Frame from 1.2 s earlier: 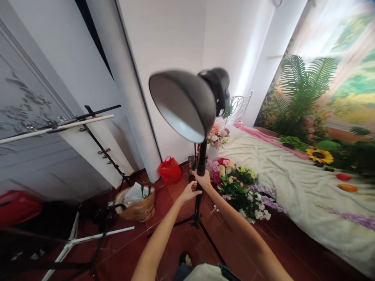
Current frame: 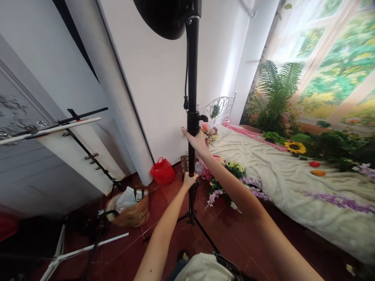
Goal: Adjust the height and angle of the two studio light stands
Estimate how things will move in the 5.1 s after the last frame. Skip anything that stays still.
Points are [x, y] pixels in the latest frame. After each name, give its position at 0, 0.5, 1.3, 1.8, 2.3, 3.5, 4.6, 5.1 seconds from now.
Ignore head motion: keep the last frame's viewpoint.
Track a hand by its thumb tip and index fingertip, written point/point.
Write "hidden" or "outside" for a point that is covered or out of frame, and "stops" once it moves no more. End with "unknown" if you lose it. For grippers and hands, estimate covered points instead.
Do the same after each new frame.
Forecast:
black light stand with dome reflector lamp: [193, 127] [192, 128] [192, 131] [192, 133] [192, 133] [191, 132] [201, 129] hidden
right hand: [183, 130]/[184, 135] [182, 133]/[185, 138] [199, 177]/[197, 180] [199, 178]/[197, 178] [201, 183]/[198, 179] [198, 177]/[198, 178] [227, 221]/[228, 229] unknown

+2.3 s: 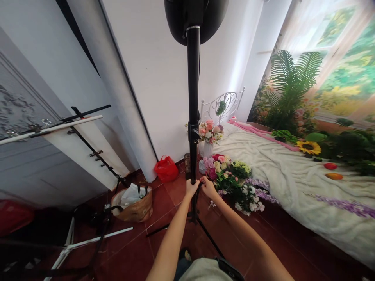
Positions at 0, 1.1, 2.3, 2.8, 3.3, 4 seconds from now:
black light stand with dome reflector lamp: [193, 134] [193, 133] [204, 132] hidden hidden hidden
right hand: [204, 186]/[200, 182] [200, 180]/[200, 180] [231, 229]/[231, 237] unknown

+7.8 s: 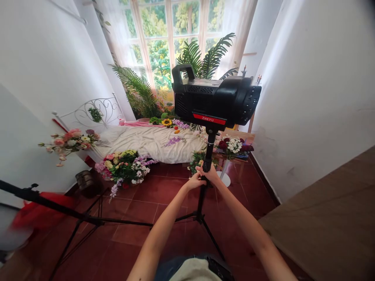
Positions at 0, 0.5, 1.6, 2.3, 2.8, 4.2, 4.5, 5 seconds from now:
black light stand with red-labeled LED light: [207, 161] [213, 132] [214, 115] stops
left hand: [208, 184]/[207, 178] [212, 172]/[210, 177] stops
right hand: [197, 169]/[202, 172] [199, 137]/[204, 142] [211, 174]/[213, 172] [211, 185]/[213, 181] [213, 188]/[219, 182] [211, 188]/[213, 183] [211, 186]/[213, 184] [210, 184]/[213, 186]

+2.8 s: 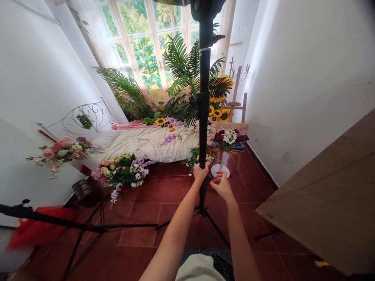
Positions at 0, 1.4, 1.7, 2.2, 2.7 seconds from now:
right hand: [211, 181]/[216, 174] [209, 181]/[211, 176] [208, 179]/[210, 177] stops

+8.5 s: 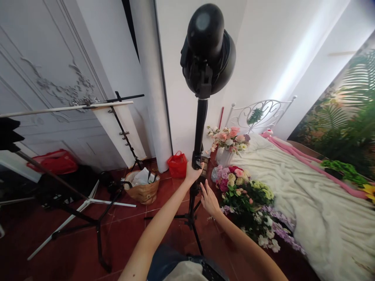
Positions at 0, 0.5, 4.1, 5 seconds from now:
black light stand with dome reflector lamp: [196, 160] [195, 170] hidden hidden
left hand: [204, 164]/[200, 170] [201, 179]/[199, 183] outside unknown
right hand: [204, 196]/[201, 184] [208, 203]/[207, 190] unknown

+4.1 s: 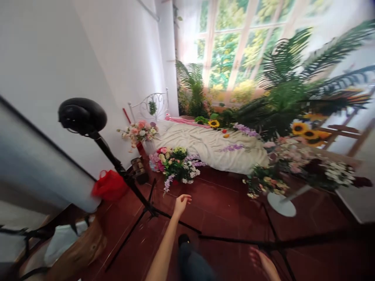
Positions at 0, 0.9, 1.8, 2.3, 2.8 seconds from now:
left hand: [188, 198]/[190, 198] outside outside outside outside
right hand: [260, 247]/[258, 249] outside outside outside outside

